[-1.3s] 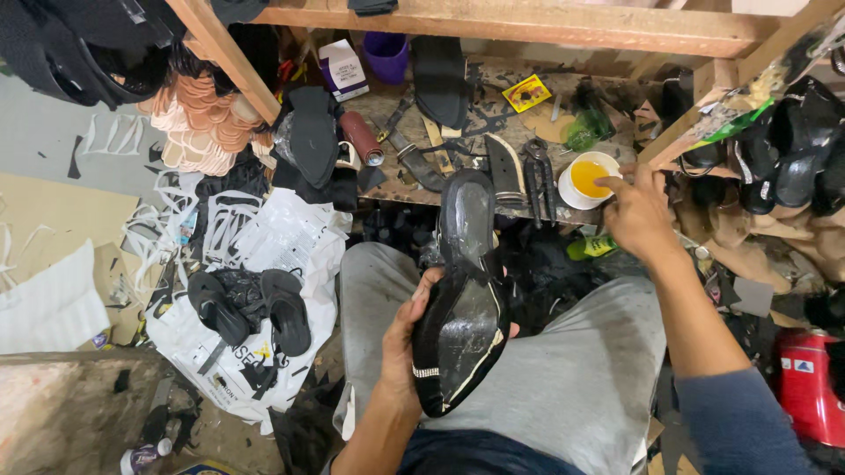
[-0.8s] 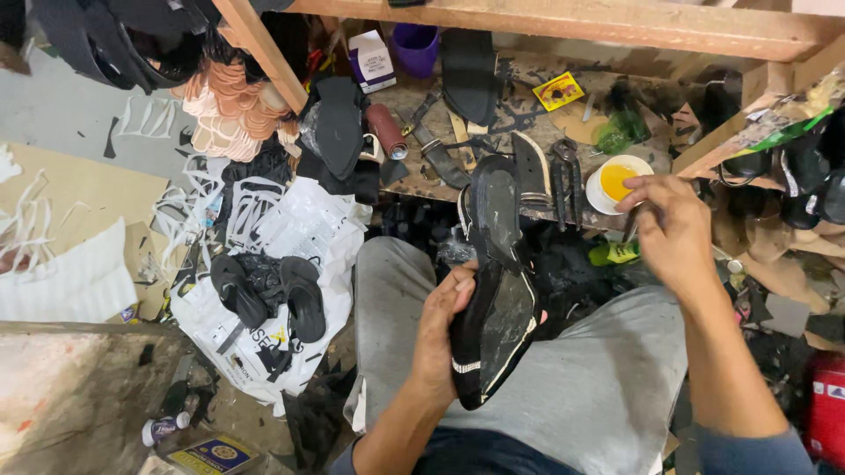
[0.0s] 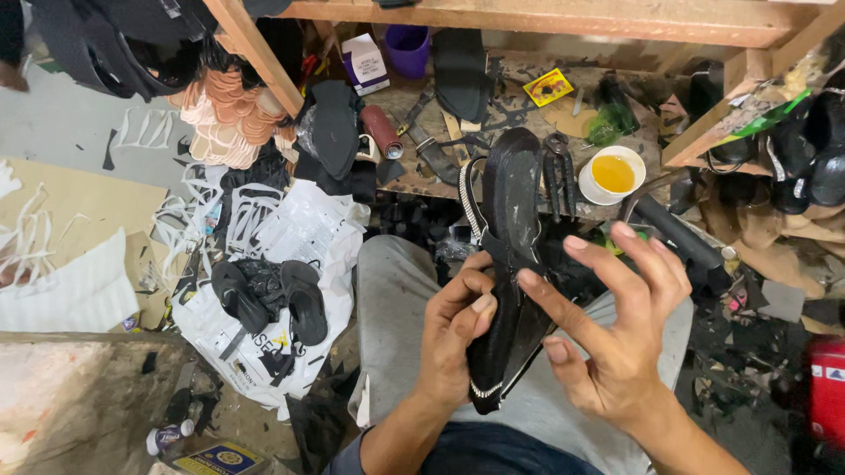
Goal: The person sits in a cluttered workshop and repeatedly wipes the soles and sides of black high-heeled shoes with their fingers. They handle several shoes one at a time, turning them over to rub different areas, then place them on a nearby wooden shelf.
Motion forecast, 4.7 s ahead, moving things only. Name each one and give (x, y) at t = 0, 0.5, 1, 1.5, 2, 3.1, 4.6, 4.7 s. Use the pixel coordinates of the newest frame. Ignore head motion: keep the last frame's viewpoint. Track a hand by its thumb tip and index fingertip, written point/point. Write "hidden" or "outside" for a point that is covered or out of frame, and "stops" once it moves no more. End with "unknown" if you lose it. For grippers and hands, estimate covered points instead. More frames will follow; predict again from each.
black shoe with rhinestone strap: (510, 277) (509, 284) (512, 284) (514, 288) (510, 293) (521, 295) (527, 273) (524, 277)
left hand: (486, 308)/(496, 308) (477, 298)/(494, 305) (474, 294)/(494, 306) (484, 290)/(495, 298) (477, 288)/(500, 266) (489, 315)/(492, 323) (494, 260)/(517, 232) (493, 266)/(516, 235)
right hand: (548, 338)/(528, 279) (537, 354)/(522, 294) (550, 343)/(530, 288) (545, 364)/(519, 310) (533, 367)/(512, 327) (564, 329)/(541, 290) (552, 338)/(532, 272) (536, 341)/(526, 270)

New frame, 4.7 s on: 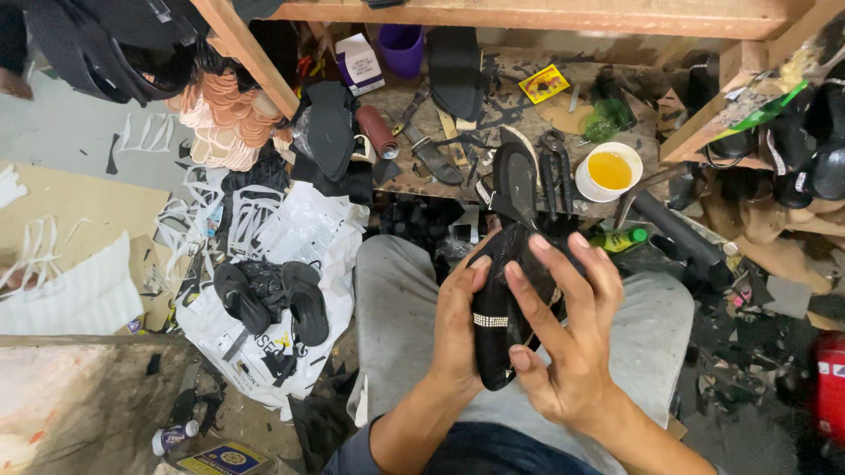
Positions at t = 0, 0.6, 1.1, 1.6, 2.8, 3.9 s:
black shoe with rhinestone strap: (511, 277) (505, 297) (510, 301) (509, 299) (507, 267) (507, 289)
left hand: (479, 266)/(504, 235) (473, 283)/(506, 259) (476, 277)/(503, 277) (474, 270)/(510, 274) (467, 253)/(484, 245) (471, 273)/(494, 268)
right hand: (515, 342)/(508, 271) (519, 355)/(500, 299) (519, 375)/(498, 320) (529, 388)/(504, 341) (507, 344)/(492, 274) (507, 381)/(490, 320)

